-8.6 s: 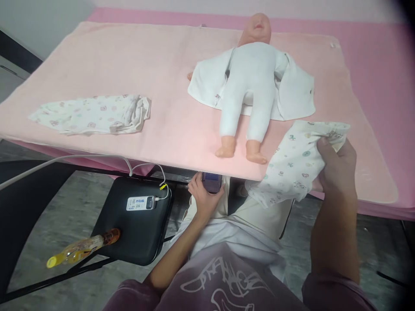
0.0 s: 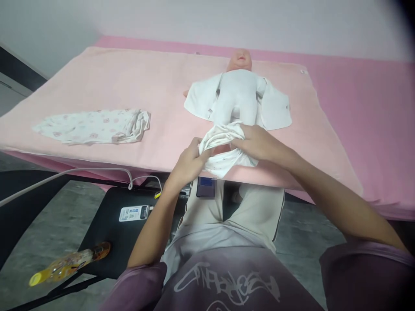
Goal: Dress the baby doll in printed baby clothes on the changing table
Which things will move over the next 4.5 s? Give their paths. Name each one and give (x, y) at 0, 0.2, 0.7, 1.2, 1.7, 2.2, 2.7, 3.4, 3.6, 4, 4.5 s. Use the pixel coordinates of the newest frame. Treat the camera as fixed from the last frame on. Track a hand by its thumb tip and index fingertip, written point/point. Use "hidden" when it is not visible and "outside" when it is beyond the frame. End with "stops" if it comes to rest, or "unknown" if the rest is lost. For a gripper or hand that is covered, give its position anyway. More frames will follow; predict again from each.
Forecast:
white baby pants with green animal print: (227, 145) (224, 146) (221, 141) (234, 133) (236, 135) (235, 132) (238, 128) (237, 126) stops
left hand: (213, 147)/(208, 147) (212, 151)/(207, 154) (214, 140)/(214, 142) (228, 132)/(226, 119) (254, 115)/(246, 119) (245, 110)/(239, 112) (237, 128)/(245, 124) (239, 116)/(249, 114) (241, 112)/(250, 111) (239, 119)/(249, 113) (240, 117)/(246, 115)
right hand: (232, 140)/(233, 140) (229, 144)/(231, 141) (227, 143)/(225, 140) (244, 117)/(247, 116) (253, 111)/(246, 117) (247, 124)/(240, 125) (255, 108)/(243, 107) (247, 115)/(242, 121) (247, 120)/(247, 128) (249, 112)/(241, 120) (250, 107)/(240, 118)

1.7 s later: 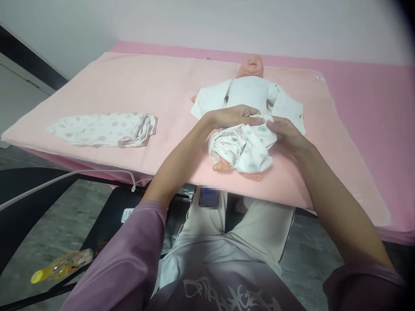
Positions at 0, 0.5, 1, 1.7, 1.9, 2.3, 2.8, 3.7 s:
white baby pants with green animal print: (244, 145) (242, 143) (246, 138) (245, 136) stops
left hand: (265, 126)/(255, 129) (255, 120)/(249, 121) (246, 139)/(254, 134) (248, 127)/(259, 123) (251, 122)/(260, 120) (248, 130)/(259, 122) (249, 129)/(256, 124) (253, 129)/(260, 119)
right hand: (263, 122)/(256, 127) (257, 136)/(248, 135) (267, 120)/(253, 116) (258, 126)/(250, 130) (257, 132)/(256, 139) (260, 123)/(250, 130) (261, 118)/(249, 128) (258, 146)/(259, 144)

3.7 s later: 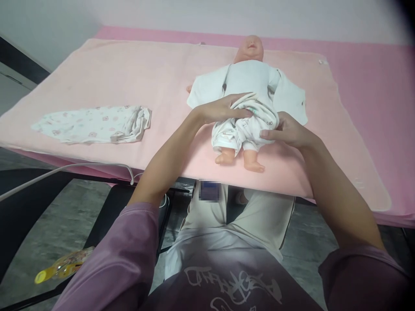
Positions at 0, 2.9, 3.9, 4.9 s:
white baby pants with green animal print: (247, 124) (253, 149) (249, 158) (246, 146)
left hand: (254, 117)/(261, 107) (247, 145)/(265, 135) (244, 153)/(264, 141) (249, 146)/(248, 133)
right hand: (260, 135)/(261, 134) (258, 159)/(264, 157) (261, 170)/(266, 160) (264, 144)/(268, 139)

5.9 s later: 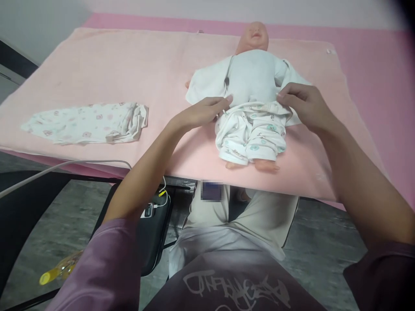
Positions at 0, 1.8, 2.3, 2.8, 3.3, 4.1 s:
white baby pants with green animal print: (251, 128) (250, 108) (249, 108) stops
baby doll in white top: (252, 82) (252, 76) (251, 74) stops
left hand: (240, 99)/(222, 115) (232, 62)/(225, 73) (222, 116)/(216, 110) (211, 182)/(201, 183) (192, 183)/(189, 181) (197, 182)/(194, 185)

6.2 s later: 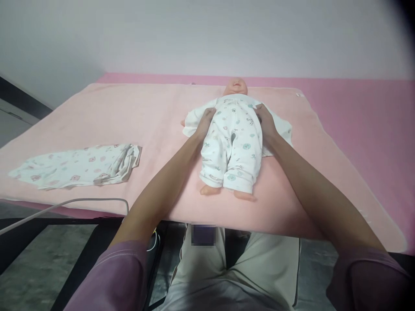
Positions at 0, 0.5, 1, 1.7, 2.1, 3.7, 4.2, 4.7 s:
left hand: (216, 103)/(216, 115) (228, 95)/(220, 103) (218, 98)/(217, 106) (204, 180)/(204, 172) (200, 179)/(199, 178) (221, 143)/(218, 137) (217, 149)/(216, 148) (223, 145)/(213, 139)
right hand: (253, 102)/(257, 116) (246, 96)/(254, 104) (261, 92)/(259, 105) (232, 184)/(226, 182) (229, 183)/(227, 182) (258, 150)/(251, 148) (260, 154)/(264, 156) (255, 153)/(253, 150)

